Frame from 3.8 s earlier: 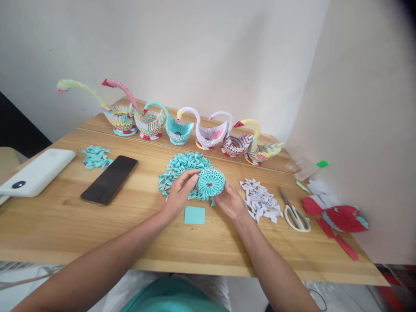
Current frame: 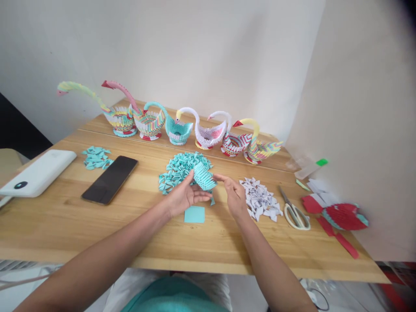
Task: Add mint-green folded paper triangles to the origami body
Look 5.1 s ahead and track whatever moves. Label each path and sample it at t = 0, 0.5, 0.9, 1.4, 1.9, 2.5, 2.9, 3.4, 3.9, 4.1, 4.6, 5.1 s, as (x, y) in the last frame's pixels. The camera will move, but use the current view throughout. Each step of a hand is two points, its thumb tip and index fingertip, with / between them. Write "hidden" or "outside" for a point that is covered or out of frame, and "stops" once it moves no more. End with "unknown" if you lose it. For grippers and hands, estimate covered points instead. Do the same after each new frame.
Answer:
mint-green origami body: (203, 178) (204, 180) (204, 178) (202, 179) (203, 180) (200, 177) (201, 179) (201, 180) (204, 177) (204, 176) (203, 177) (192, 167)
left hand: (193, 171)/(207, 179) (194, 170)/(210, 186) (196, 171)/(206, 180) (190, 170)/(210, 184) (195, 170)/(208, 175) (190, 168)/(208, 178) (191, 169)/(208, 180) (200, 176)/(203, 178) (207, 184)/(199, 165) (206, 183)/(198, 164) (207, 188)/(199, 166) (196, 174)/(185, 156)
right hand: (225, 178)/(213, 176) (207, 190)/(207, 186) (224, 178)/(212, 174) (222, 179)/(210, 175) (209, 186)/(208, 186) (225, 175)/(214, 173) (215, 180)/(210, 176) (208, 187)/(206, 187) (213, 184)/(207, 183) (214, 183)/(210, 180) (212, 184)/(208, 180) (229, 172)/(224, 167)

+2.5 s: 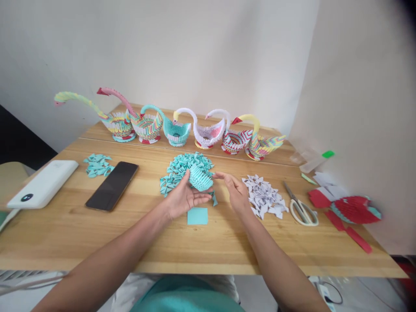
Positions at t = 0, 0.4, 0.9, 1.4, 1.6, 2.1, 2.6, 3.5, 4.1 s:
mint-green origami body: (200, 179) (201, 180) (201, 181) (204, 178) (204, 177) (204, 178) (192, 169) (198, 174) (202, 177)
left hand: (189, 170)/(209, 179) (191, 171)/(208, 180) (200, 177)/(204, 179) (207, 185)/(198, 166) (206, 184)/(198, 165) (207, 189)/(199, 167) (196, 175)/(184, 158) (203, 184)/(194, 164) (205, 186)/(197, 166)
right hand: (225, 175)/(214, 174) (215, 181)/(211, 177) (208, 188)/(207, 188) (214, 185)/(208, 184) (214, 184)/(210, 180) (212, 185)/(209, 181) (229, 171)/(225, 166) (219, 174)/(217, 171) (223, 176)/(221, 175)

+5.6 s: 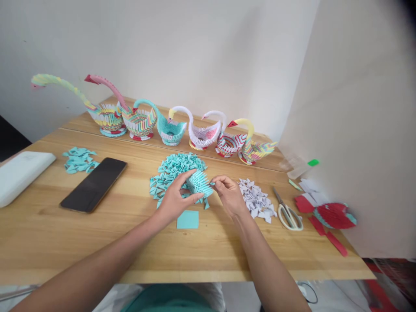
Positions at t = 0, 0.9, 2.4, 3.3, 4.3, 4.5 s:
left hand: (202, 194)/(196, 171) (202, 194)/(197, 171) (199, 193)/(199, 170) (198, 188)/(196, 169) (198, 187)/(193, 168) (194, 180)/(189, 165)
right hand: (215, 182)/(212, 183) (214, 185)/(213, 185) (210, 185)/(211, 185) (208, 183)/(207, 186) (210, 182)/(202, 182) (219, 178)/(205, 173)

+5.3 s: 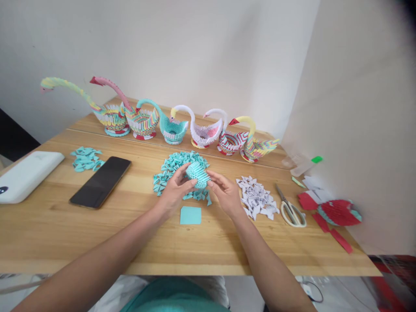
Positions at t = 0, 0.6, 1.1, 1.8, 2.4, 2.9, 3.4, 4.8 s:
mint-green origami body: (197, 176) (198, 176) (197, 177) (186, 165) (187, 166) (194, 171) (196, 172) (197, 174)
left hand: (198, 179)/(192, 163) (199, 180)/(193, 164) (199, 182)/(193, 165) (184, 166)/(178, 155) (185, 167)/(180, 157) (191, 172)/(186, 160) (195, 174)/(188, 160) (195, 175)/(190, 162)
right hand: (208, 182)/(205, 172) (209, 180)/(206, 180) (206, 181)/(206, 185) (212, 176)/(205, 171) (213, 173)/(210, 170) (216, 173)/(214, 172) (216, 171)/(215, 175) (216, 171)/(214, 171)

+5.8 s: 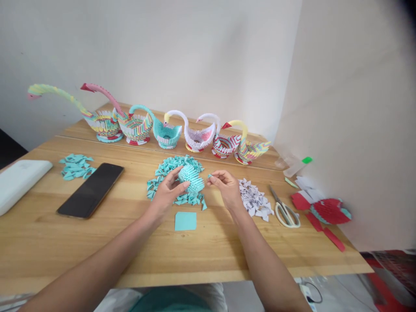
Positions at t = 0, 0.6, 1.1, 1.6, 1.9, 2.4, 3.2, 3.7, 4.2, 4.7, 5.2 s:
mint-green folded paper triangle: (210, 177) (206, 181) (206, 182) (206, 182) (206, 183) (205, 183) (204, 182) (201, 179) (201, 183) hidden hidden
right hand: (210, 177)/(211, 176) (207, 181)/(207, 179) (207, 182)/(207, 180) (208, 182)/(206, 180) (207, 182)/(207, 182) (206, 183)/(206, 183) (204, 185)/(206, 180) (203, 178)/(200, 181) (202, 182)/(201, 186) (200, 181)/(200, 185) (207, 176)/(199, 178)

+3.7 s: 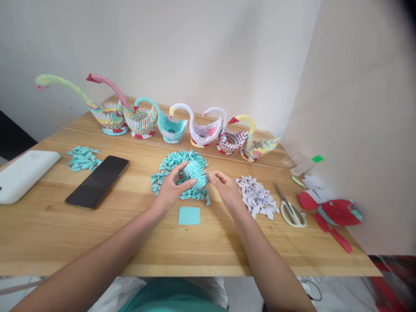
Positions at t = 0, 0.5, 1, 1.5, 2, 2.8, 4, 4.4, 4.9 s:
right hand: (209, 174)/(205, 177) (207, 177)/(206, 182) (205, 176)/(205, 181) (212, 171)/(204, 173) (207, 175)/(206, 175) (202, 183)/(206, 167) (207, 177)/(205, 169) (207, 179)/(205, 168) (205, 180)/(204, 165)

